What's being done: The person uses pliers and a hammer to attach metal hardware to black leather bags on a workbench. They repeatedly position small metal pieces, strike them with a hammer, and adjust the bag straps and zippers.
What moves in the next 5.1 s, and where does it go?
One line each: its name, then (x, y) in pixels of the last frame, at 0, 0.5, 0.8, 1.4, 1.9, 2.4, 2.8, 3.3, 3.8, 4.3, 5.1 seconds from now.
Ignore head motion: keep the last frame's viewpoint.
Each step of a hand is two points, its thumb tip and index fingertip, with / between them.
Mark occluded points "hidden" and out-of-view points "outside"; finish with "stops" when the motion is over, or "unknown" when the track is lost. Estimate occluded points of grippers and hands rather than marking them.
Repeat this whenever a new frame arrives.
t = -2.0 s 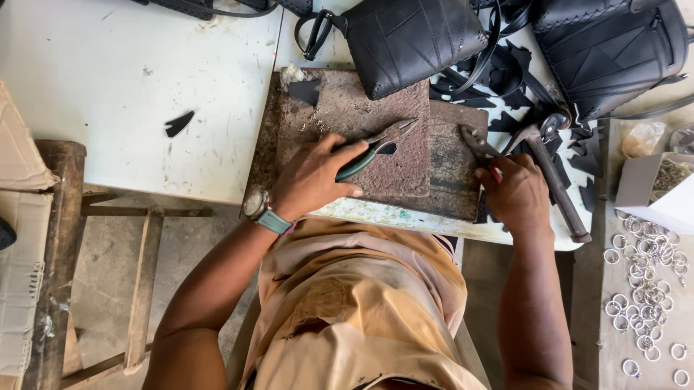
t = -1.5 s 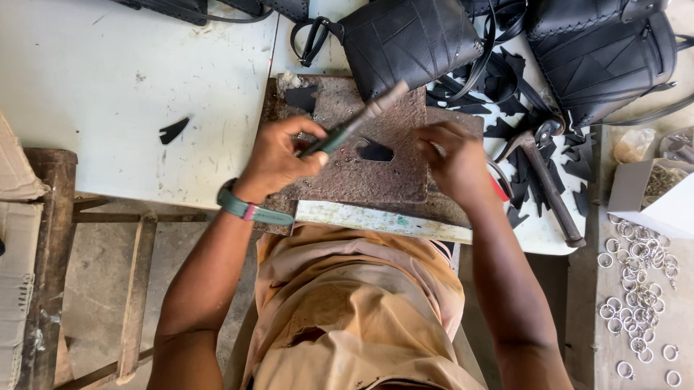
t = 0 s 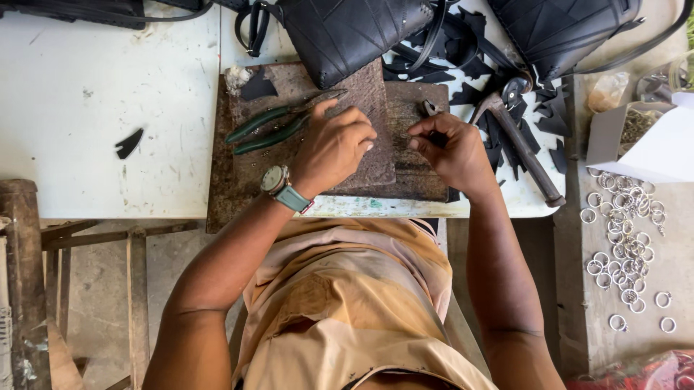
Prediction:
steel slip-joint pliers: (432, 112) (432, 112) (445, 124) (472, 105) (509, 101) (451, 138) (434, 157) (435, 154) (442, 159) (430, 164) (426, 164)
black leather zipper pull tab: hidden hidden hidden hidden hidden hidden hidden hidden (341, 137) (335, 126) (361, 129)
small metal ring: hidden (368, 128) hidden hidden hidden (388, 124) (400, 132) (402, 132) (420, 136) (409, 139) (392, 124)
left hand: (373, 144)/(373, 139) (368, 131)/(366, 126) (359, 123)/(368, 116) (360, 115)/(366, 111) (367, 119)/(371, 118) (385, 124)/(387, 121) (396, 130)/(394, 128) (399, 124)/(400, 129) (340, 138)/(351, 124) (349, 130)/(346, 125) (385, 129)/(380, 125)
right hand: (413, 142)/(415, 131) (381, 153)/(373, 130) (443, 153)/(458, 129) (475, 132)/(474, 128) (500, 131)/(488, 144) (434, 162)/(446, 171) (421, 172)/(432, 174) (422, 173)/(437, 178) (432, 172)/(444, 189) (422, 179)/(414, 187) (412, 177)/(400, 193)

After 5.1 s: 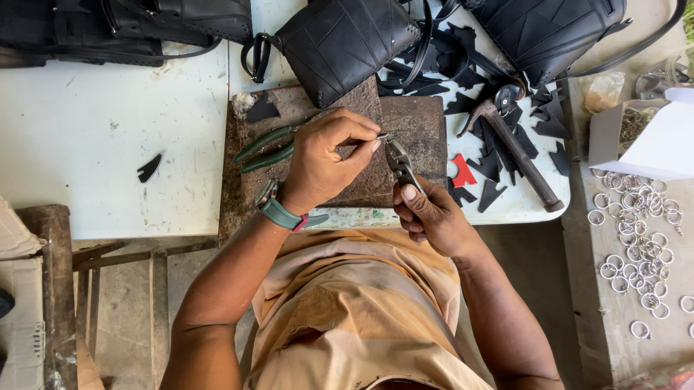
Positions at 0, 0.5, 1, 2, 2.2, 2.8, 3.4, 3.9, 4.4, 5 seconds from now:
steel slip-joint pliers: (402, 170) (403, 164) (411, 165) (425, 162) (426, 160) (474, 126) (501, 105) (486, 123) (430, 166) (434, 165)
black leather zipper pull tab: (352, 142) (366, 155) (372, 146) hidden hidden (378, 139) (406, 156) (383, 146) (392, 150) (400, 148)
small metal ring: (387, 136) (393, 135) (402, 139) (412, 134) (414, 132) (411, 131) (430, 145) (423, 141) stops
left hand: (377, 141)/(371, 137) (386, 150)/(379, 147) (397, 146)/(396, 138) (399, 140)/(404, 124) (400, 142)/(407, 123) (401, 133)/(402, 124) (420, 151)/(424, 137) (405, 140)/(413, 131) (406, 147)/(402, 123) (415, 149)/(418, 117)
right hand: (408, 187)/(399, 203) (396, 185)/(399, 194) (403, 186)/(407, 194) (418, 189)/(428, 197) (418, 188)/(427, 192) (425, 172)/(431, 170) (428, 148)/(439, 141) (454, 161)/(442, 158) (425, 198)/(431, 196) (429, 195)/(447, 200)

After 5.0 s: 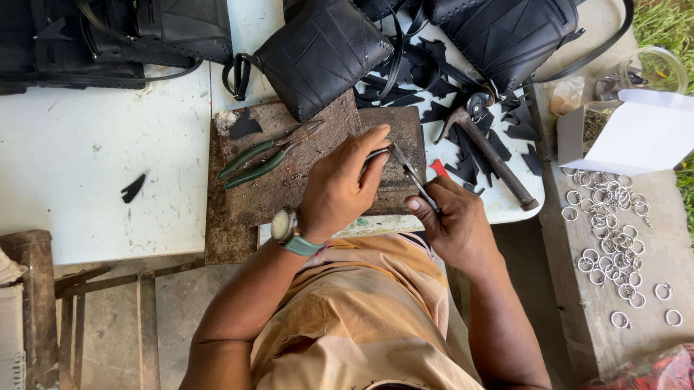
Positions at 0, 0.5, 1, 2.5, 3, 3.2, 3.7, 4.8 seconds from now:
steel slip-joint pliers: (410, 171) (416, 176) stops
black leather zipper pull tab: (374, 156) (368, 165) (374, 165) hidden hidden hidden hidden (381, 173)
small metal ring: (393, 146) (395, 156) (398, 151) (406, 162) (404, 156) stops
left hand: (389, 156)/(388, 125) (387, 163)/(383, 153) (389, 159)/(382, 151) (397, 171)/(395, 155) (396, 167)/(393, 153) (397, 165)/(395, 150) (399, 168)/(397, 160) (396, 165)/(391, 156)
right hand: (406, 200)/(425, 204) (415, 203)/(429, 200) (410, 202)/(419, 198) (418, 210)/(425, 206) (414, 205)/(431, 205) (417, 205)/(434, 205) (414, 204)/(431, 205) (411, 208)/(425, 208)

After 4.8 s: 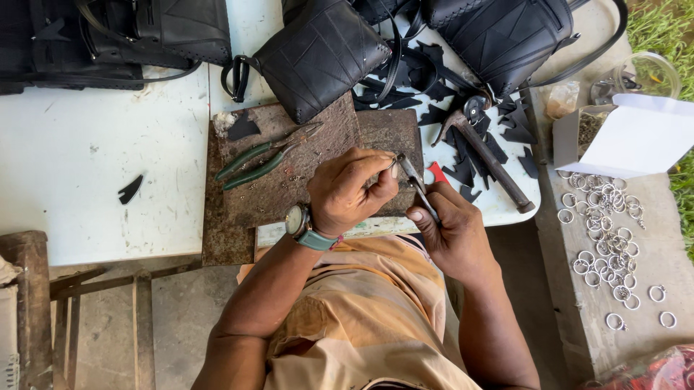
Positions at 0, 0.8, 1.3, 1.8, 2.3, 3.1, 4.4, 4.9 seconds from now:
steel slip-joint pliers: (414, 179) (417, 179) (425, 172) (407, 133) (444, 159) (444, 177) (444, 175) (437, 172)
black leather zipper pull tab: (377, 174) (387, 166) (391, 162) (376, 128) (412, 162) (411, 174) (409, 178) (412, 156)
small metal ring: (399, 157) (400, 159) (398, 132) (396, 110) (433, 139) (430, 155) (420, 152) hidden
black leather shoulder bag: (320, 61) (320, 61) (320, 61) (326, 59) (373, 140) (384, 154) (378, 150) (363, 154)
left hand: (392, 166)/(387, 157) (390, 168)/(387, 159) (379, 181)/(366, 147) (280, 54)/(252, 70) (328, 134)/(329, 103) (389, 144)/(384, 142) (413, 149)/(428, 119) (424, 158)/(427, 123)
right hand: (407, 209)/(421, 209) (417, 210)/(430, 207) (414, 190)/(431, 198) (393, 153)/(406, 160) (428, 183)/(440, 190) (434, 200)/(449, 208) (445, 202)/(467, 207) (434, 201)/(442, 211)

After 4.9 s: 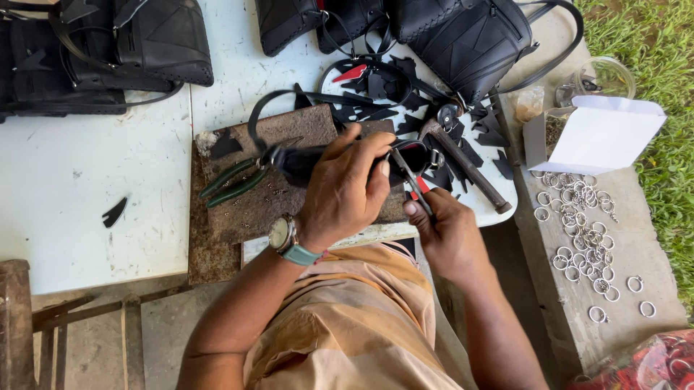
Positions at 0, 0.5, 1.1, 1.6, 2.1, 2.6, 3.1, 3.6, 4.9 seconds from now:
steel slip-joint pliers: (410, 177) (395, 185) (436, 174) (413, 164) (414, 173) (416, 180) (425, 158) (413, 177) (415, 190)
black leather zipper pull tab: (381, 161) (371, 162) (360, 162) (361, 172) (359, 180) (354, 187) (322, 165) hidden hidden
small metal ring: hidden hidden hidden (374, 171) (371, 180) (370, 188) (342, 170) hidden hidden
black leather shoulder bag: (336, 163) (337, 172) (358, 168) (371, 193) (377, 202) (374, 214) (366, 217) (354, 191) (364, 215)
left hand: (393, 162)/(391, 129) (385, 172)/(383, 161) (360, 166)/(360, 155) (364, 172)/(364, 165) (361, 180)/(361, 173) (361, 189)/(360, 183) (339, 171)/(343, 169) (354, 189)/(357, 179) (360, 200)/(359, 194)
right hand: (408, 204)/(418, 214) (387, 215)/(381, 230) (456, 185)/(460, 171) (444, 155)/(434, 139) (452, 155)/(434, 135) (462, 164)/(474, 170) (462, 173)/(466, 164) (452, 187)/(447, 167) (465, 197)/(450, 179)

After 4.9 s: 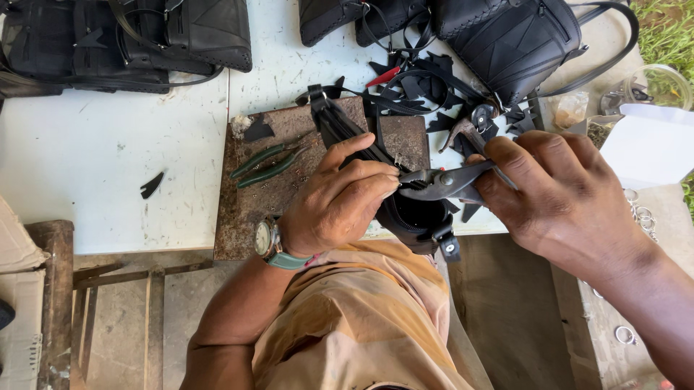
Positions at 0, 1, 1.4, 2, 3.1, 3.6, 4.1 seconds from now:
steel slip-joint pliers: (447, 182) (454, 134) (432, 134) hidden hidden hidden hidden
black leather zipper pull tab: hidden (324, 98) hidden hidden (387, 105) (378, 102) (457, 128)
black leather shoulder bag: (396, 200) (359, 170) (327, 158) (308, 104) (299, 135) (322, 158) (298, 166)
left hand: (390, 188)/(391, 180) (330, 101)/(338, 99) (318, 86)/(327, 85) (180, 154)/(238, 64) (280, 140)/(223, 65) (307, 169)/(298, 109) (266, 162)/(261, 108)
right hand: (498, 192)/(484, 173) (455, 149)/(467, 140) (404, 151)/(431, 101) (351, 127)/(382, 114) (361, 113)/(366, 106) (367, 115)/(356, 96) (439, 141)/(439, 130)

